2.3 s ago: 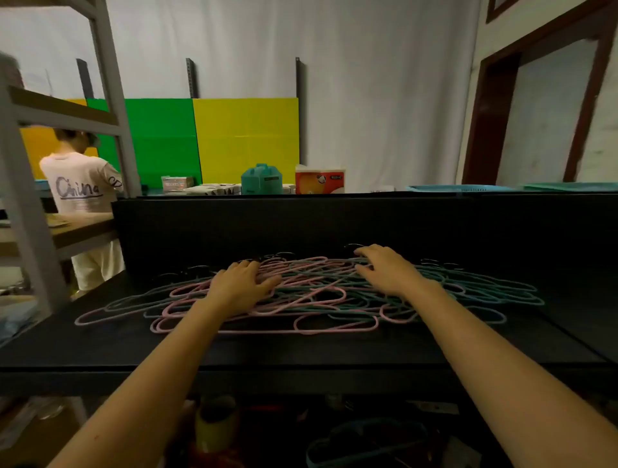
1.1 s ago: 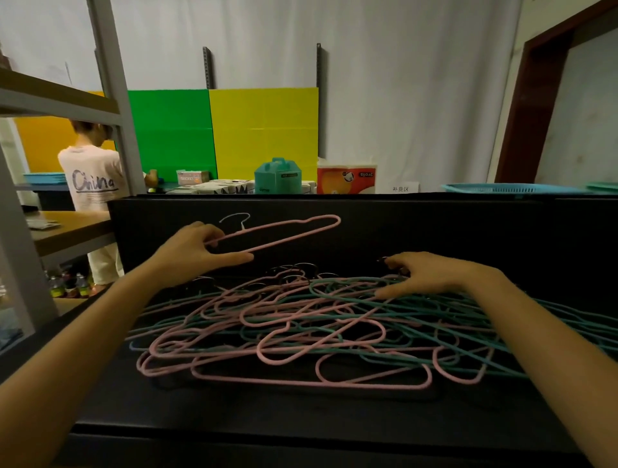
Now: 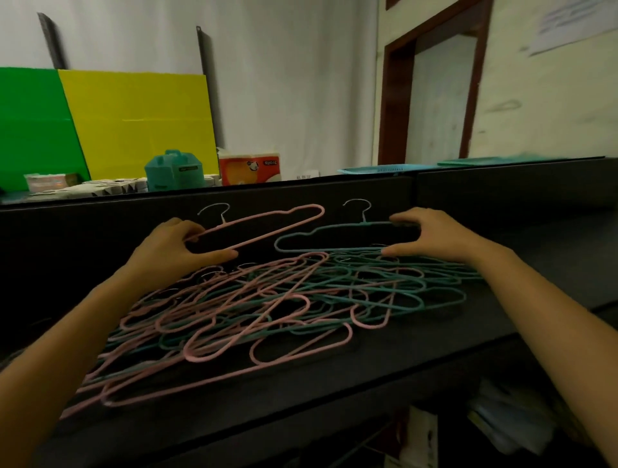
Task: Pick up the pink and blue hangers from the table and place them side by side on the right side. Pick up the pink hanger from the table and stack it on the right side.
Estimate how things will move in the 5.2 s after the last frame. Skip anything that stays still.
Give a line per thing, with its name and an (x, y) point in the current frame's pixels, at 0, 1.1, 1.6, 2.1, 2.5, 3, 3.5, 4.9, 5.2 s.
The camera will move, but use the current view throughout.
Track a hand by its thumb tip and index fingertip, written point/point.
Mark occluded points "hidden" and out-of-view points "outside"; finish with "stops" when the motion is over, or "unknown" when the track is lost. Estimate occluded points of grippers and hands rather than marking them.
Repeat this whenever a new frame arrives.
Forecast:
pink hanger: (234, 234) (530, 241) (522, 241) (516, 250) stops
blue hanger: (359, 236) outside outside outside outside outside stops
left hand: (234, 252)/(207, 229) (576, 254)/(510, 229) (552, 248)/(507, 232) (554, 247)/(499, 241) (543, 220)/(523, 217) (575, 219)/(554, 214) (575, 240)/(548, 234) (285, 394)/(232, 381) (196, 350)/(156, 334)
right hand: (379, 251)/(386, 214) outside outside outside outside outside (593, 227)/(567, 216) (329, 290)/(302, 268) (290, 278)/(278, 253)

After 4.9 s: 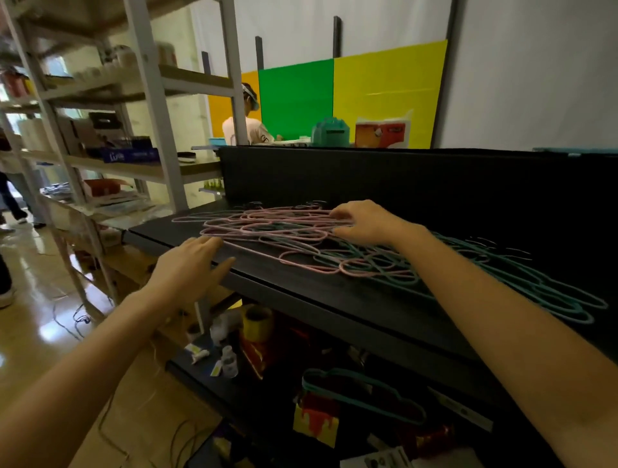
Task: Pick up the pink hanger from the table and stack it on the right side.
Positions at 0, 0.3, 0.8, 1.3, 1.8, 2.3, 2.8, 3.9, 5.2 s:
pink hanger: hidden (312, 216) (314, 209) (363, 191) (382, 198) (508, 241) hidden outside outside
pink hanger: hidden hidden hidden (282, 218) (289, 217) (357, 220) outside outside hidden
left hand: (238, 250)/(228, 234) (240, 224)/(234, 211) (257, 198)/(257, 192) (280, 230)/(278, 223) (287, 229)/(291, 215) (339, 232)/(359, 200) (598, 333)/(605, 277) outside outside
right hand: (328, 229)/(328, 211) (332, 221)/(347, 204) (331, 211)/(346, 196) (376, 201)/(406, 184) (392, 220)/(432, 198) (527, 287)/outside unknown

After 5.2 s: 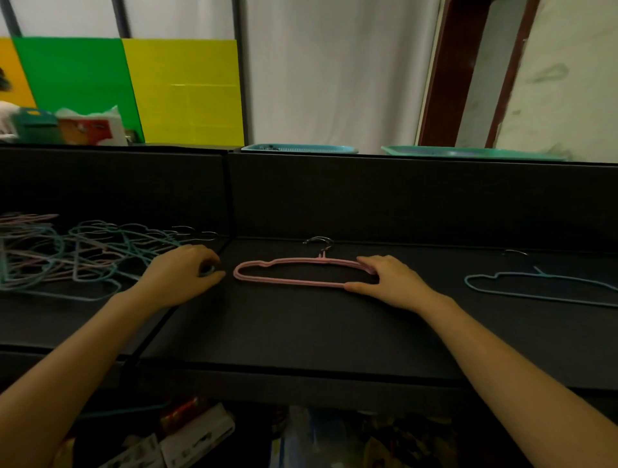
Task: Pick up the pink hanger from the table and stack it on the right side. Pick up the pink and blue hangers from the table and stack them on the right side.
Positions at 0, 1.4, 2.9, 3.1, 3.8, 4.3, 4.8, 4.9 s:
pink hanger: (317, 272) (257, 272) stops
pink hanger: hidden hidden outside outside outside outside (37, 336) (69, 360)
left hand: (228, 267)/(222, 251) outside outside outside outside outside (3, 279)/(72, 224) (12, 289)/(92, 233)
right hand: (343, 282)/(355, 251) outside outside outside outside/(12, 206) outside/(19, 234) outside/(160, 337) outside/(212, 362)

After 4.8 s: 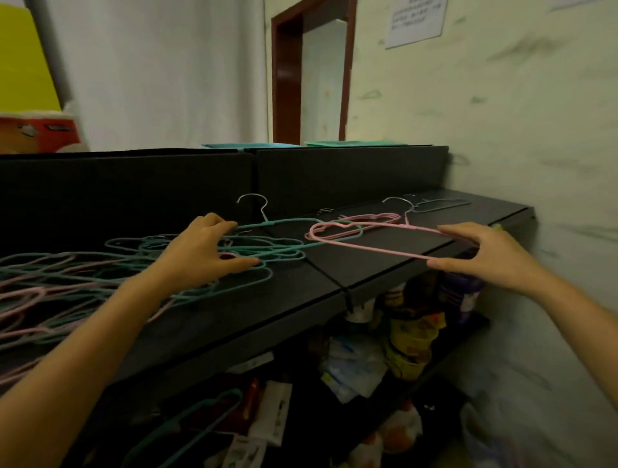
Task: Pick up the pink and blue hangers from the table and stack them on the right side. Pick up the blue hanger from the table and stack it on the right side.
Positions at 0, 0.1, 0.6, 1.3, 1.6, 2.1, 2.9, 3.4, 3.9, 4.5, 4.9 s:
pink hanger: (398, 240) (422, 240) (445, 233) (349, 221) stops
blue hanger: (268, 235) (285, 236) (301, 212) (320, 184) (332, 189) (395, 197) (429, 206) (433, 205) stops
left hand: (260, 259)/(240, 216) (283, 259)/(258, 220) (315, 226)/(280, 203) (342, 193)/(303, 171) (351, 196)/(318, 174) (415, 201)/(390, 183) (445, 205)/(423, 196) (425, 211)/(409, 201) (356, 262)/(330, 256) (238, 320)/(204, 307) (169, 275)/(141, 261)
right hand: (425, 262)/(429, 226) (457, 261)/(450, 227) (482, 243)/(460, 220) (374, 221)/(362, 203) (373, 224)/(357, 209) (444, 212)/(432, 208) (488, 206)/(478, 203) (439, 208)/(425, 204) (380, 237)/(359, 229) (272, 254)/(256, 239) (248, 253)/(242, 244)

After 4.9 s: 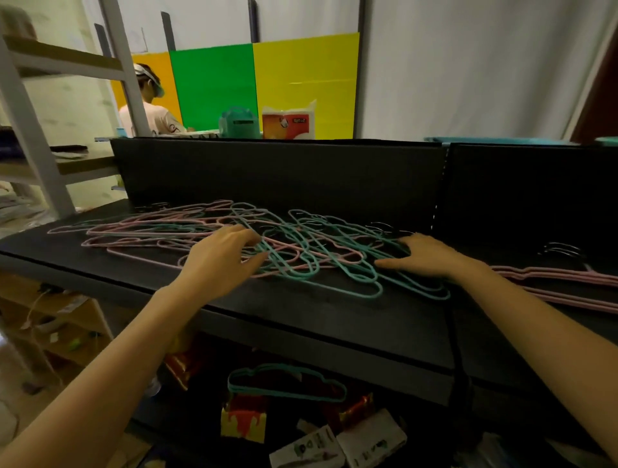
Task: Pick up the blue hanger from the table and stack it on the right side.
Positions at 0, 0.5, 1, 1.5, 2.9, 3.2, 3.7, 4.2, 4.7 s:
blue hanger: (372, 245) (377, 219) (371, 224) (361, 234) hidden hidden hidden outside outside
blue hanger: hidden (266, 240) (268, 237) (255, 227) outside outside outside outside outside
left hand: (271, 247)/(265, 229) (269, 229)/(265, 207) (255, 240)/(281, 209) (234, 232)/(267, 210) outside outside outside outside outside
right hand: (372, 262)/(383, 250) (379, 242)/(406, 216) (373, 246)/(408, 224) (355, 262)/(399, 244) unknown

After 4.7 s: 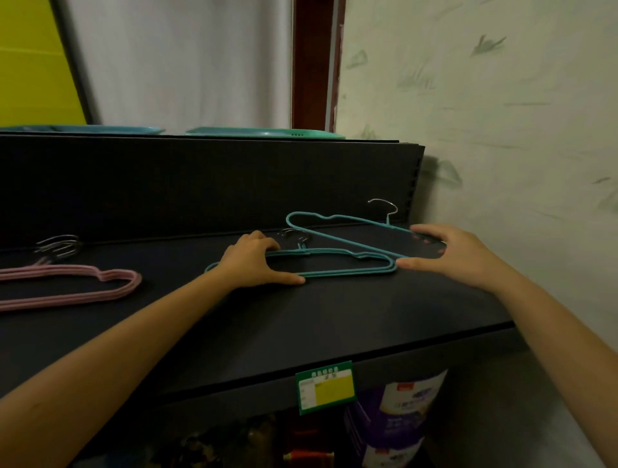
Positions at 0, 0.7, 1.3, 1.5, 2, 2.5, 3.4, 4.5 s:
blue hanger: (373, 237) (296, 260) (306, 261) stops
left hand: (303, 277)/(282, 247) (195, 263)/(190, 250) outside outside unknown
right hand: (397, 262)/(404, 225) (315, 275)/(317, 237) (147, 308)/(134, 270) outside outside outside outside outside

